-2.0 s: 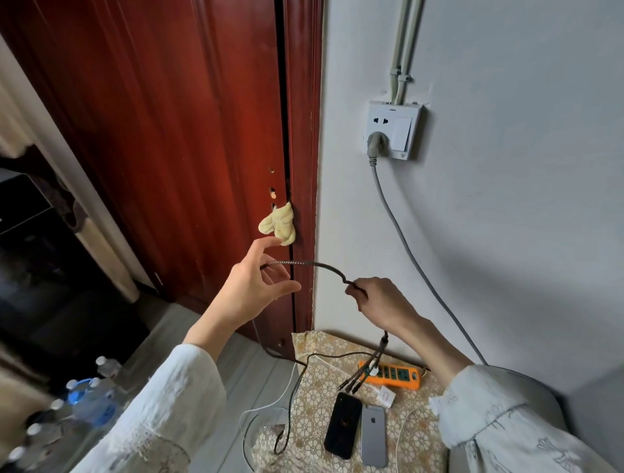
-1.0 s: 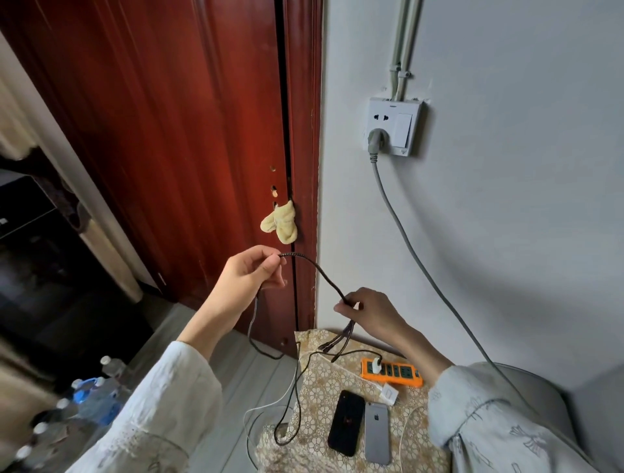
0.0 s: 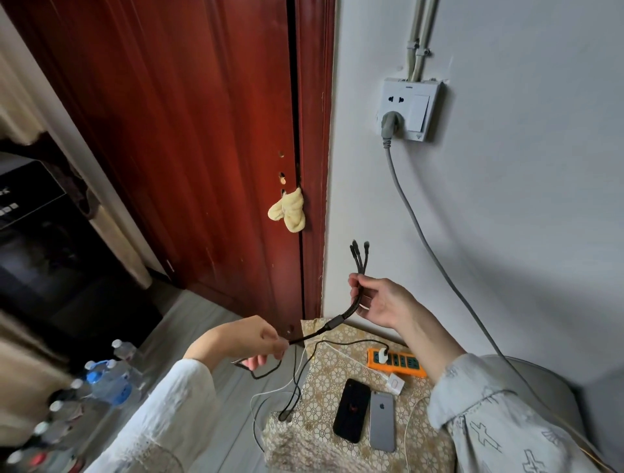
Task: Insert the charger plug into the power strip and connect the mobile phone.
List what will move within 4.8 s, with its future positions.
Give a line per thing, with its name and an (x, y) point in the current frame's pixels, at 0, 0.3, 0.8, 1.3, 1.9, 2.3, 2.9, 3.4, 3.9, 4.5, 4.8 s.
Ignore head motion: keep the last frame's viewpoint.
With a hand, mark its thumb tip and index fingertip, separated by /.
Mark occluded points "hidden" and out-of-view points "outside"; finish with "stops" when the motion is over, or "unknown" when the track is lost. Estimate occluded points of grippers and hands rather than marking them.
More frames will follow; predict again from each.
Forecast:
black multi-head charging cable: (331, 324) (324, 335) (317, 369) (322, 367) (329, 372) (283, 389) (288, 418) (289, 420) (279, 431) (277, 436) (285, 423)
black phone with red emblem: (352, 411) (352, 411) (352, 411) (352, 411) (352, 411) (352, 411) (350, 405) (337, 403) (332, 404) (332, 396) (332, 387)
left hand: (292, 343)/(284, 358) (285, 296)/(291, 297) (300, 303)/(304, 305) (293, 304)/(304, 303) (286, 300)/(292, 303) (288, 326)/(290, 335) (297, 416)/(302, 420) (308, 417)/(311, 414) (309, 415)/(312, 414) (310, 420)/(310, 426) (300, 432)/(298, 415)
right hand: (353, 281)/(348, 279) (315, 299)/(313, 298) (312, 337)/(308, 334) (308, 343)/(310, 344) (310, 348)/(313, 350) (321, 362)/(315, 357) (340, 402)/(357, 424) (330, 394)/(334, 409) (327, 392)/(329, 407) (320, 393)/(325, 404) (317, 387)/(344, 393)

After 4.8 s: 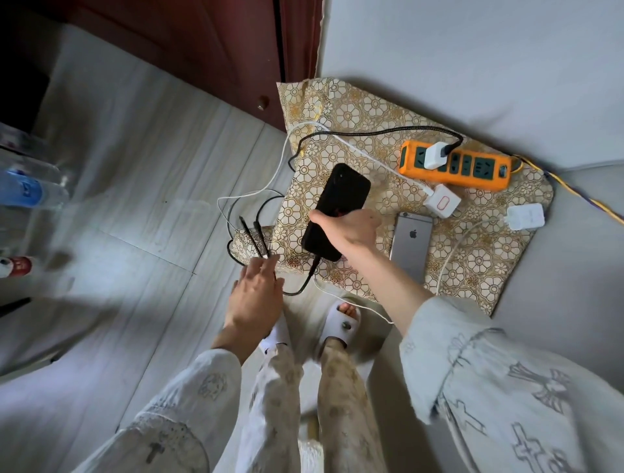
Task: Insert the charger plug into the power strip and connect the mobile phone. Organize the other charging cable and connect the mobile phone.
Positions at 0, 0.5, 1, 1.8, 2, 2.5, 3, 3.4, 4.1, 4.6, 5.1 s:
black multi-head charging cable: (258, 249) (248, 259) (248, 259) (384, 135) (387, 135) (388, 149) (383, 149) (332, 153) stops
black phone with red emblem: (336, 210) (314, 217) stops
white charger plug: (443, 201) (443, 201) (433, 194) (402, 143) (404, 138) (404, 128) (421, 92) (461, 74) (480, 161) (474, 158) (467, 159)
white charging cable: (272, 181) (272, 181) (272, 181) (359, 144) (361, 147) (352, 161) (367, 134) (374, 129) (389, 219) (375, 222) (384, 239)
left hand: (279, 277)/(276, 250) (307, 255)/(309, 214) (315, 255)/(321, 214) (376, 110)/(369, 124) (385, 116)/(381, 144) (393, 135)/(394, 158) (396, 119)/(390, 128) (382, 122)/(383, 122) (381, 183)/(376, 184) (347, 211)/(349, 204) (354, 222)/(351, 220)
right hand: (308, 211)/(354, 216) (360, 201)/(377, 193) (432, 206)/(445, 188) (400, 147)/(405, 139) (406, 138)/(409, 117) (414, 151)/(422, 135) (419, 76)/(416, 102) (464, 65)/(457, 76) (478, 159)/(481, 161) (465, 149)/(474, 159) (463, 145)/(471, 148)

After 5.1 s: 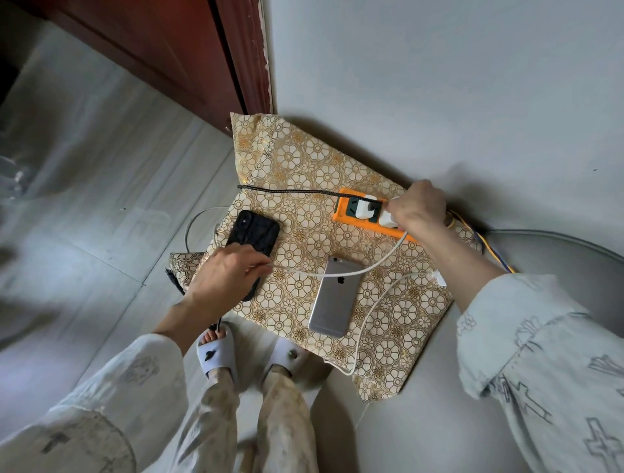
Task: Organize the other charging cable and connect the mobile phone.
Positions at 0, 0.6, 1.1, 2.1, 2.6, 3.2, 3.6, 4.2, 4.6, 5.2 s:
white charging cable: (327, 275) (323, 286) (287, 320) (161, 416) hidden hidden hidden hidden hidden hidden
left hand: (270, 267)/(270, 264) (267, 280)/(264, 274) (260, 331)/(252, 327) outside/(80, 461) unknown
right hand: (390, 201)/(396, 205) (380, 217)/(393, 223) (332, 292)/(315, 313) (456, 351)/(433, 410) unknown

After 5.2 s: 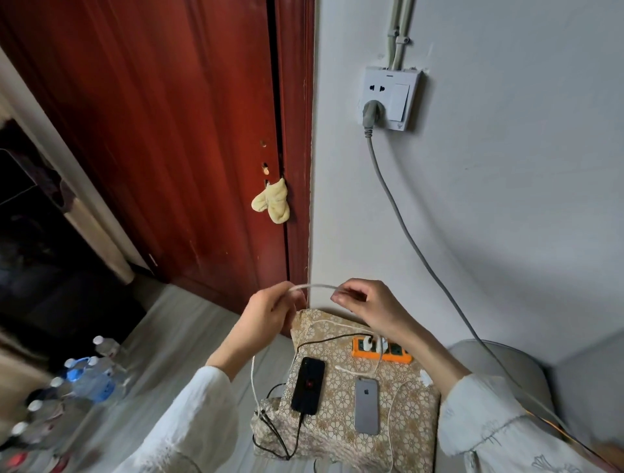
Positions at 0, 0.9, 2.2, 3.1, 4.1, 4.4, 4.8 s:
white charging cable: (315, 286) (297, 268) (346, 440) (355, 448) outside outside outside
silver iPhone: (367, 406) (367, 406) (365, 403) (347, 378) (337, 399) (338, 400) (354, 397)
left hand: (297, 287)/(303, 306) (254, 265)/(263, 270) (312, 404)/(317, 401) (330, 389)/(330, 383) (313, 411)/(315, 416) (317, 449)/(313, 446) (250, 463)/(253, 451)
right hand: (331, 296)/(329, 302) (352, 307)/(349, 315) (360, 387)/(374, 392) (348, 365)/(349, 376) (332, 387)/(337, 397) (333, 389)/(339, 397) (339, 386)/(356, 393)

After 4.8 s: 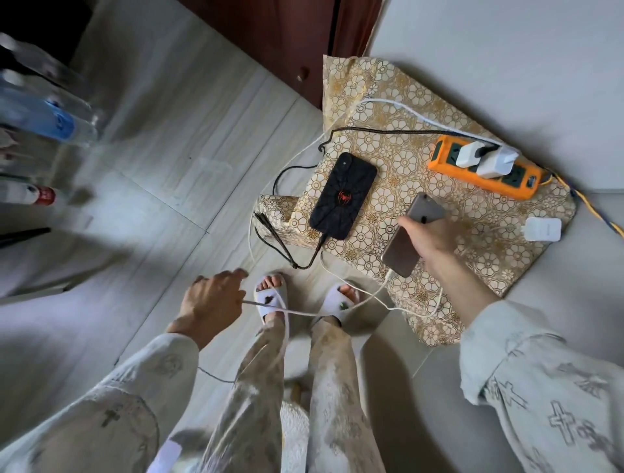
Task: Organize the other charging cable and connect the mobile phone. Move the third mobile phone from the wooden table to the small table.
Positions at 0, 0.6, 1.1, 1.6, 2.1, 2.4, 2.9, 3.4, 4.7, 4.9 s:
white charging cable: (288, 311) (266, 282) (299, 314) stops
silver iPhone: (412, 235) (386, 222) (389, 216) stops
left hand: (242, 285)/(247, 267) (243, 275)/(249, 269) (204, 305)/(212, 299) outside unknown
right hand: (395, 215)/(414, 227) (375, 208)/(416, 212) (328, 248)/(340, 239) outside unknown

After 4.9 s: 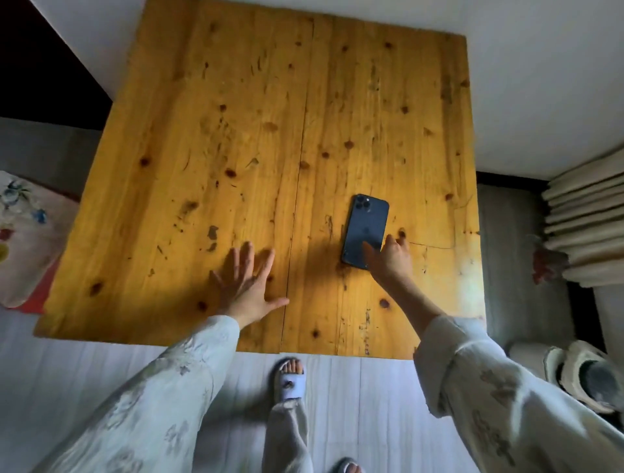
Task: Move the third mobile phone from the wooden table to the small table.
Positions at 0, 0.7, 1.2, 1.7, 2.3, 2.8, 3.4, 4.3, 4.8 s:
blue iPhone: (365, 231) (354, 262) (376, 306) outside hidden hidden hidden hidden hidden
left hand: (289, 297)/(270, 245) (289, 301)/(269, 245) (295, 303)/(290, 275) outside unknown
right hand: (364, 242)/(386, 241) (333, 270)/(378, 258) (388, 308)/(384, 304) outside unknown

